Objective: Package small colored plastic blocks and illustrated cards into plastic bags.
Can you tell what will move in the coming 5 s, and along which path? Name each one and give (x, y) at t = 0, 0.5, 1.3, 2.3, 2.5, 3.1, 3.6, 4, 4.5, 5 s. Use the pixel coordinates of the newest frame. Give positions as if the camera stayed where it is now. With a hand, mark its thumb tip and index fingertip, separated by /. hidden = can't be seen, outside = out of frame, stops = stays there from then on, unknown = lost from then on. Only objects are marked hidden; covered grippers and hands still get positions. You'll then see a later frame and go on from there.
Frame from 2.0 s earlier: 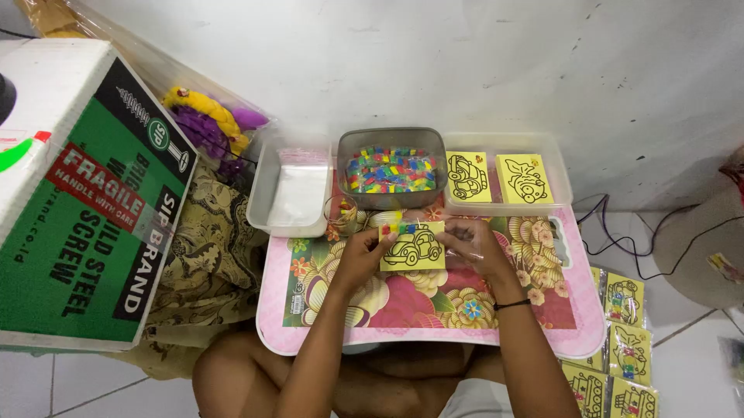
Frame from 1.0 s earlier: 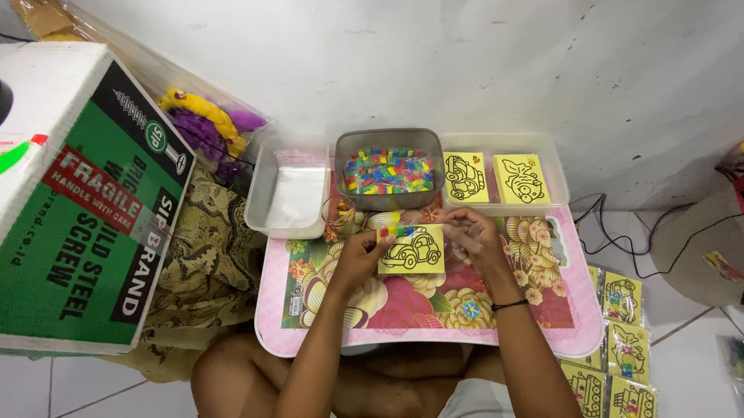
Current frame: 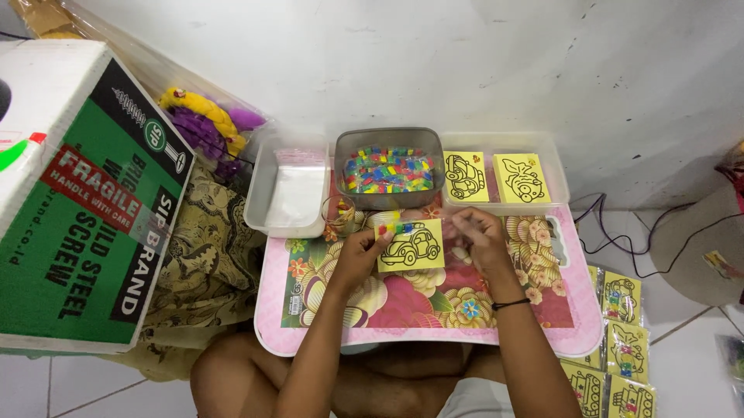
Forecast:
yellow card with car drawing: (410, 245) (409, 243) (410, 243) (409, 241) (411, 243) (415, 259) stops
clear plastic bag: (458, 240) (454, 238) (455, 238) (454, 235) (456, 239) (455, 261) (453, 260) stops
right hand: (457, 220)/(454, 222) (460, 224)/(462, 218) (443, 236)/(428, 230) (449, 230)/(443, 215) (486, 212)/(480, 205) (411, 165)/(416, 174) (383, 163)/(407, 181) (406, 180)/(397, 179) (402, 184)/(409, 184) (387, 182)/(404, 187)

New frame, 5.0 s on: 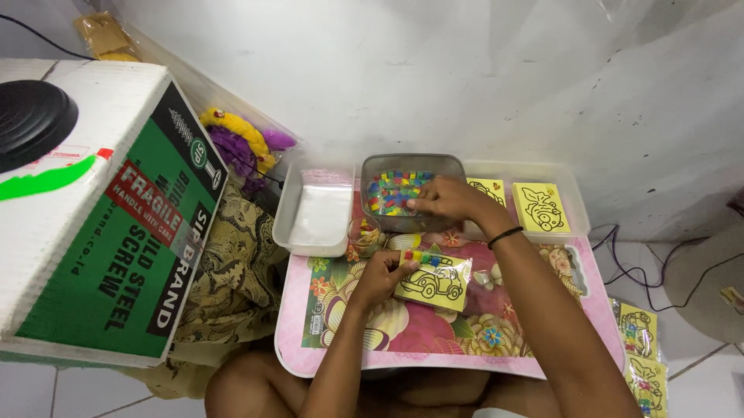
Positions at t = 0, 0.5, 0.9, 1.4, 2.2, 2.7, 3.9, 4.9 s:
small blue block piece: hidden hidden (492, 211) (471, 191) hidden hidden hidden hidden
left hand: (418, 264)/(421, 269) (415, 260)/(416, 267) (410, 255)/(413, 263) (413, 258)/(414, 265) (411, 264)/(409, 242) (410, 265)/(410, 254) (413, 260)/(412, 270) (408, 260)/(414, 263)
right hand: (410, 205)/(424, 211) (453, 222)/(433, 206) (489, 223)/(485, 205) (485, 198)/(487, 172) (386, 256)/(362, 241) (381, 246)/(367, 240) (372, 240)/(370, 236) (507, 255)/(514, 256)

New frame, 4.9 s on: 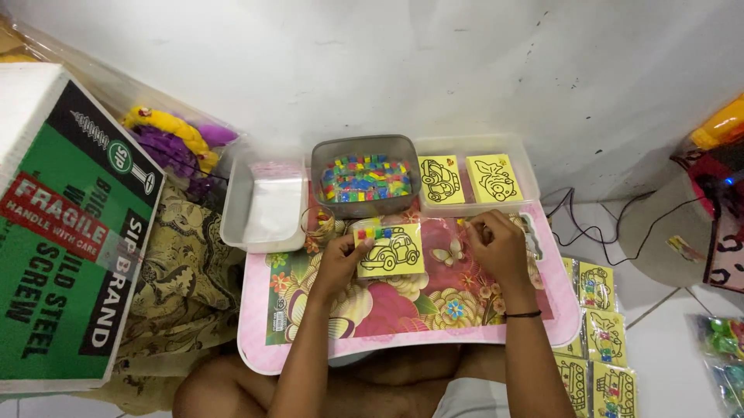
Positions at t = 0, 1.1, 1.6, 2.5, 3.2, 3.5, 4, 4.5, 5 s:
right hand: (467, 225)/(474, 225) (471, 223)/(477, 226) (466, 226)/(465, 225) (410, 250)/(406, 241) (408, 253)/(404, 244) (417, 245)/(415, 242) (416, 248)/(414, 243) (413, 249)/(406, 245) (417, 239)/(405, 234)

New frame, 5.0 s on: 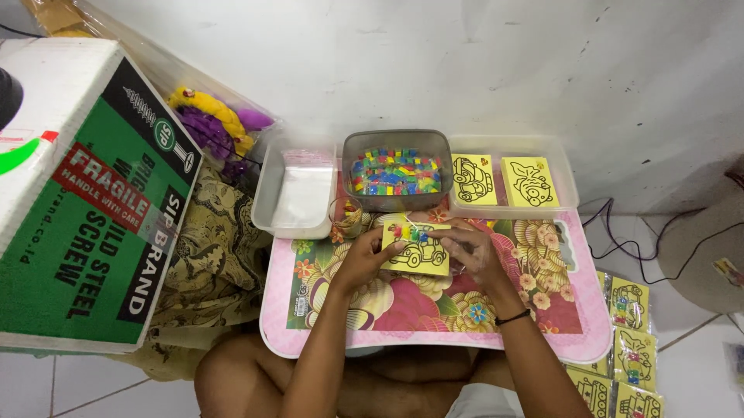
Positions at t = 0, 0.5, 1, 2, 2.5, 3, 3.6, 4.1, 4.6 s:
clear plastic bag: (452, 248) (453, 248) (452, 252) (447, 248) (447, 247) (447, 247) (447, 249) (445, 247) (436, 238)
right hand: (443, 242)/(431, 235) (441, 242)/(431, 240) (432, 249)/(428, 236) (428, 257)/(435, 238) (429, 250)/(435, 236) (426, 252)/(430, 234) (426, 252)/(427, 237) (432, 247)/(436, 240) (468, 228)/(465, 239)

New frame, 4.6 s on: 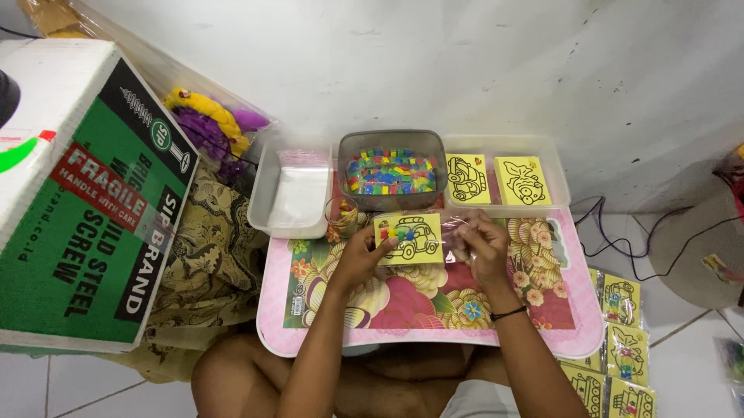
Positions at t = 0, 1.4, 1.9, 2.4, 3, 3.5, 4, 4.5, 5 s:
yellow card with car drawing: (409, 239) (440, 239) (430, 249) (426, 251) (425, 250) (422, 245) stops
strip of small colored blocks: (399, 233) (433, 247) (425, 257) (421, 258) (419, 258) stops
left hand: (397, 239)/(399, 231) (411, 245)/(412, 238) (415, 240)/(416, 238) (411, 242)/(413, 239) (411, 241)/(413, 236) (405, 238)/(405, 236) (407, 237)/(408, 233) stops
right hand: (463, 226)/(461, 237) (461, 231)/(459, 232) (448, 238)/(448, 241) (442, 239)/(440, 241) (440, 239)/(439, 242) (445, 242)/(442, 236) (440, 242)/(440, 236) (431, 246)/(445, 205) (429, 245)/(444, 205)

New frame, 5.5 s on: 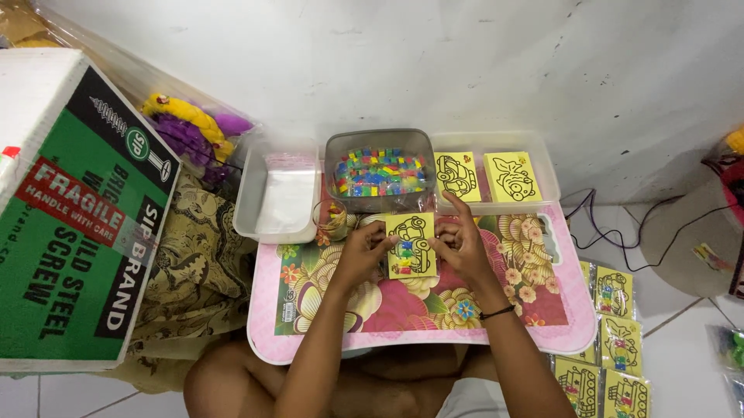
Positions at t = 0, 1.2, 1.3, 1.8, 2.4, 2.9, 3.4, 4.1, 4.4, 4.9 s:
clear plastic bag: (410, 237) (412, 247) stops
left hand: (397, 239)/(399, 231) (388, 230)/(388, 217) (388, 230)/(387, 220) (388, 229)/(386, 230) (386, 229)/(385, 231) (386, 230)/(388, 231) (384, 232)/(384, 230) (386, 228)/(385, 228) (381, 226)/(379, 224) (405, 264)/(400, 261)
right hand: (429, 242)/(444, 194) (428, 243)/(426, 215) (427, 242)/(426, 219) (437, 233)/(430, 229) (437, 230)/(432, 230) stops

